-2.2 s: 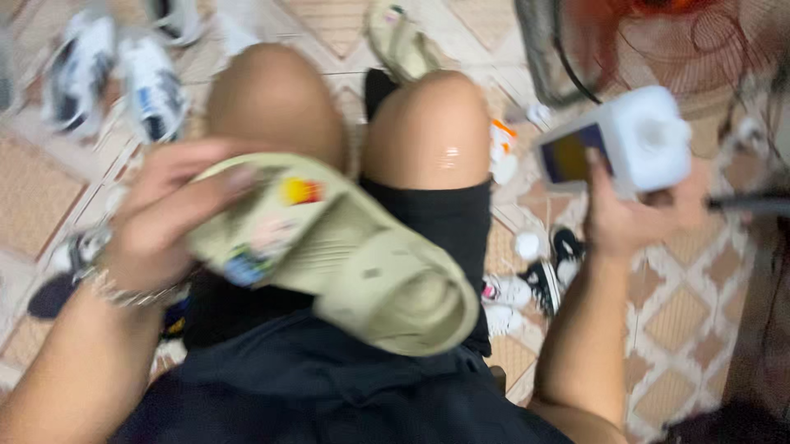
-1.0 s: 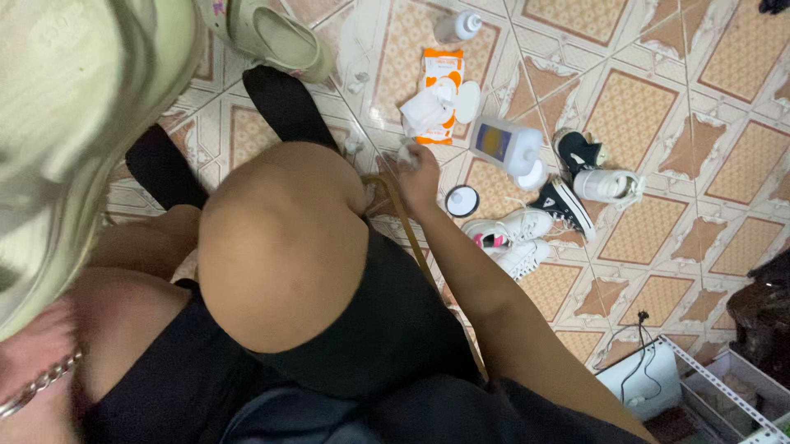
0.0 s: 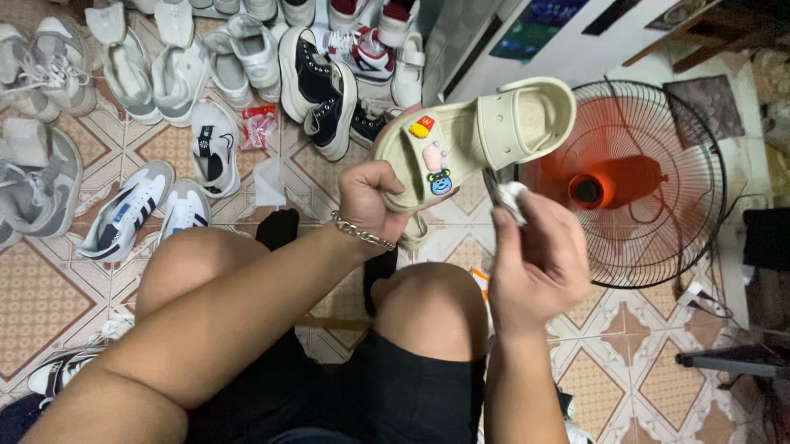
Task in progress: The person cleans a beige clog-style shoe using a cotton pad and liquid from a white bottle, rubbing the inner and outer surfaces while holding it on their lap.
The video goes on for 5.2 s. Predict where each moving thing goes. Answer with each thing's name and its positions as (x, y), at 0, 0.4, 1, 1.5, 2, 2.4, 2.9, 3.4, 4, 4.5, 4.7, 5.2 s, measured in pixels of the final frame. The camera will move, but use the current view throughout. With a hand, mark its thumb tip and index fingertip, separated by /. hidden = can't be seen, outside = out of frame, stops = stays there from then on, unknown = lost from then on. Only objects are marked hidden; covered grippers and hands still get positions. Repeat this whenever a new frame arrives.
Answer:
beige clog with colorful charms: (475, 138) (457, 89) (435, 101) (427, 87) (434, 97) (427, 98) (434, 101) (437, 93) (425, 117) stops
crumpled white cotton pad: (512, 200) (471, 151) hidden hidden hidden hidden hidden hidden hidden hidden hidden hidden
left hand: (392, 179)/(422, 107) (378, 100)/(397, 59) (383, 137)/(398, 59) (365, 176)/(383, 54) (370, 176)/(394, 57) (364, 176)/(391, 59) (360, 182)/(394, 57) (348, 177)/(389, 49) (394, 151)/(397, 71) (375, 101)/(401, 78) (374, 102)/(402, 76) (378, 108)/(399, 80)
right hand: (506, 208)/(528, 194) (467, 164)/(479, 156) (422, 69)/(429, 72) (411, 68)/(429, 66) (429, 74)/(440, 74) (423, 88)/(432, 83) (420, 76)/(441, 80) (418, 109)/(426, 117) (420, 98)/(432, 96) (410, 107)/(417, 99) (411, 108)/(417, 100) (413, 101)/(417, 93)

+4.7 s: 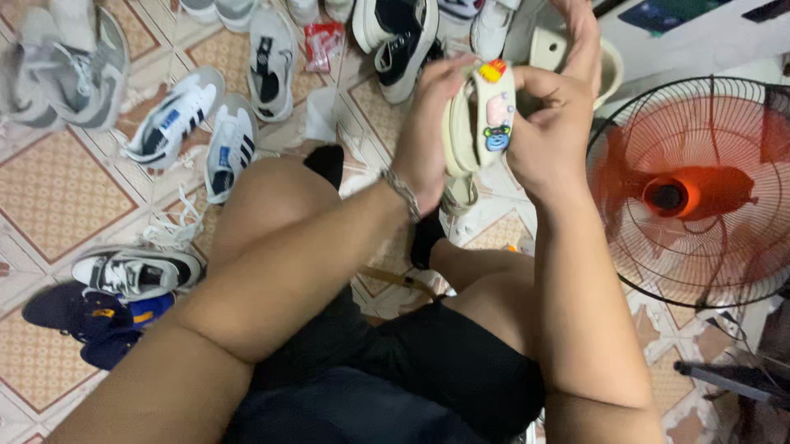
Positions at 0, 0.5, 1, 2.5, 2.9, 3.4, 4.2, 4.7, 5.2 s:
beige clog with colorful charms: (500, 105) (500, 107) (502, 105) (491, 108) (489, 103) (497, 92) (500, 73) (542, 30) (542, 7)
crumpled white cotton pad: hidden hidden hidden hidden hidden (467, 109) (561, 93) (637, 81) (707, 76)
left hand: (453, 76)/(479, 55) (455, 82)/(476, 59) (459, 80)/(481, 59) (445, 81)/(470, 63) (444, 78)/(473, 54) (453, 53)/(495, 60) (435, 51)/(480, 35) (414, 37)/(474, 23) (400, 25)/(486, 7)
right hand: (485, 90)/(493, 83) (490, 83)/(497, 76) (483, 98)/(493, 92) (474, 91)/(481, 83) (471, 97)/(481, 99) (472, 98)/(489, 98) (499, 98)/(499, 93) (639, 100)/(636, 71) (707, 102)/(685, 71)

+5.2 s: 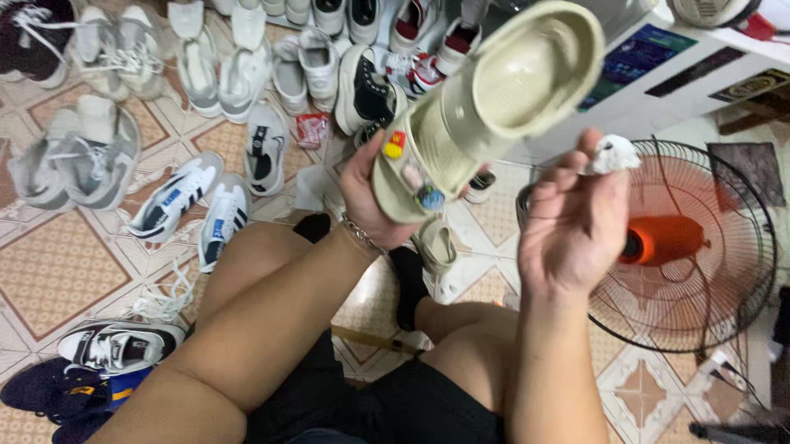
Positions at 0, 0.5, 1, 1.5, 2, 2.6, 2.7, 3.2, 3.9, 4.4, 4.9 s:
beige clog with colorful charms: (481, 111) (494, 111) (528, 133) (480, 275) (410, 355) (433, 324) (433, 326) (415, 325) (409, 304) (404, 304) (402, 309)
crumpled white cotton pad: (614, 154) (584, 200) (491, 169) hidden hidden (405, 344) (412, 343) (437, 312) (375, 328) (367, 339) (370, 351)
left hand: (374, 128)/(440, 112) (376, 135)/(428, 116) (419, 167)/(471, 102) (437, 339)/(444, 229) (400, 397)/(388, 325) (400, 337)/(400, 325) (406, 353)/(404, 334) (391, 354)/(381, 359) (370, 348)/(369, 296) (365, 354)/(362, 292) (367, 359)/(364, 297)
right hand: (619, 174)/(598, 151) (566, 188)/(582, 191) (499, 177)/(495, 169) (454, 304)/(458, 294) (394, 396)/(388, 384) (411, 355)/(405, 349) (418, 352)/(412, 348) (441, 315)/(440, 310) (382, 331)/(386, 325) (378, 335)/(373, 332) (376, 344)/(369, 343)

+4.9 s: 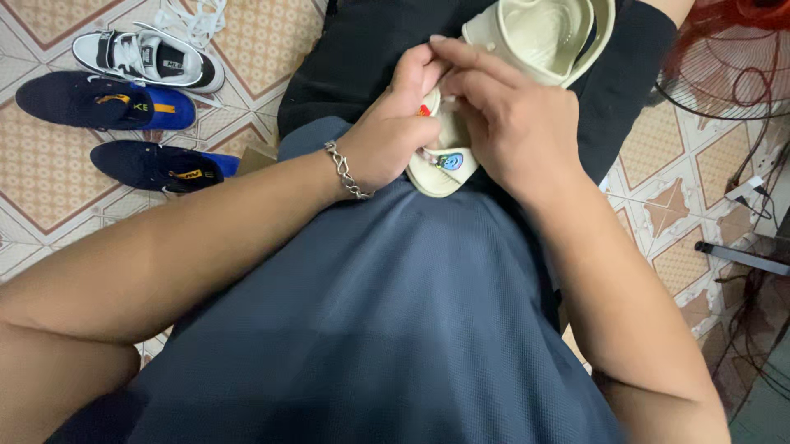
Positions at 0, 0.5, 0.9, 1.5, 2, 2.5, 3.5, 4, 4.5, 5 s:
beige clog with colorful charms: (509, 64) (513, 71) (512, 73) (506, 78) (503, 76) (498, 71) (498, 75) (499, 75) (507, 92) (503, 76)
crumpled white cotton pad: (452, 111) (451, 128) (453, 131) (439, 133) (439, 137) hidden hidden hidden (449, 141) hidden
left hand: (438, 128)/(451, 37) (433, 123)/(448, 46) (433, 125)/(452, 54) (429, 132)/(453, 65) (430, 127)/(450, 64) (425, 129)/(450, 47) (428, 135)/(448, 64) (435, 140)/(452, 71) (436, 133)/(452, 59) (431, 138)/(455, 75)
right hand: (462, 103)/(456, 97) (459, 122)/(456, 115) (464, 116)/(458, 109) (455, 123)/(452, 113) (442, 119)/(445, 117) (438, 119)/(440, 115) (449, 114)/(450, 104) (453, 119)/(447, 111) (460, 132)/(453, 121) (456, 118)/(453, 106)

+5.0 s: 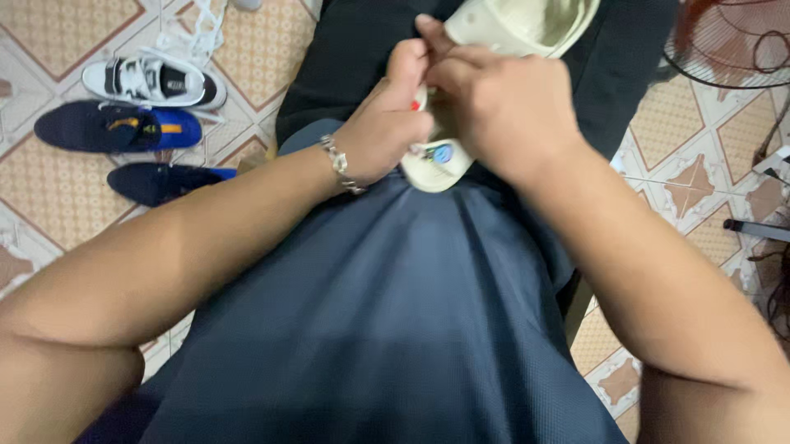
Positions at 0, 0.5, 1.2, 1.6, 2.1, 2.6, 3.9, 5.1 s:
beige clog with colorful charms: (494, 49) (496, 60) (507, 73) (515, 62) (545, 53) (521, 50) (514, 34) (511, 16)
crumpled white cotton pad: hidden hidden (480, 108) (492, 95) (534, 113) (491, 116) (462, 83) (443, 56)
left hand: (423, 124)/(443, 54) (422, 128)/(442, 54) (431, 124)/(453, 25) (446, 107)/(451, 12) (493, 119)/(516, 2) (470, 106)/outside (454, 108)/(448, 22) (453, 110)/(445, 22)
right hand: (445, 101)/(440, 88) (445, 115)/(445, 102) (501, 118)/(491, 106) (508, 111)/(506, 90) (543, 125)/(522, 116) (495, 116)/(494, 106) (478, 76)/(478, 65) (473, 50)/(471, 44)

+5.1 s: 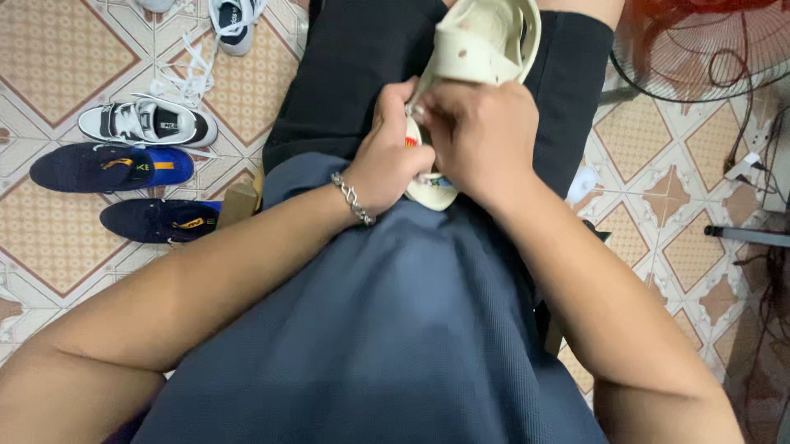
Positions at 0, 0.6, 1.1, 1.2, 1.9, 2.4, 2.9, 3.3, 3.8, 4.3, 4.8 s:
beige clog with colorful charms: (467, 74) (463, 77) (464, 94) (470, 90) (470, 90) (470, 91) (460, 100) (463, 103) (461, 106) (466, 105) (459, 99)
crumpled white cotton pad: (412, 111) hidden hidden hidden hidden hidden (424, 135) (430, 150) (438, 168) (429, 147) (426, 152)
left hand: (428, 153)/(413, 83) (432, 151)/(415, 85) (428, 160)/(418, 87) (428, 160)/(417, 88) (424, 158)/(416, 86) (425, 163)/(415, 86) (420, 167)/(412, 86) (419, 164)/(411, 84) (415, 165)/(413, 85) stops
right hand: (437, 104)/(435, 100) (437, 113)/(437, 108) (448, 130)/(438, 118) (450, 127)/(442, 115) (448, 135)/(435, 118) (445, 138)/(436, 128) (447, 153)/(431, 137) (437, 150)/(427, 133) (461, 169)/(442, 157) (444, 153)/(429, 135) (435, 138)/(431, 132)

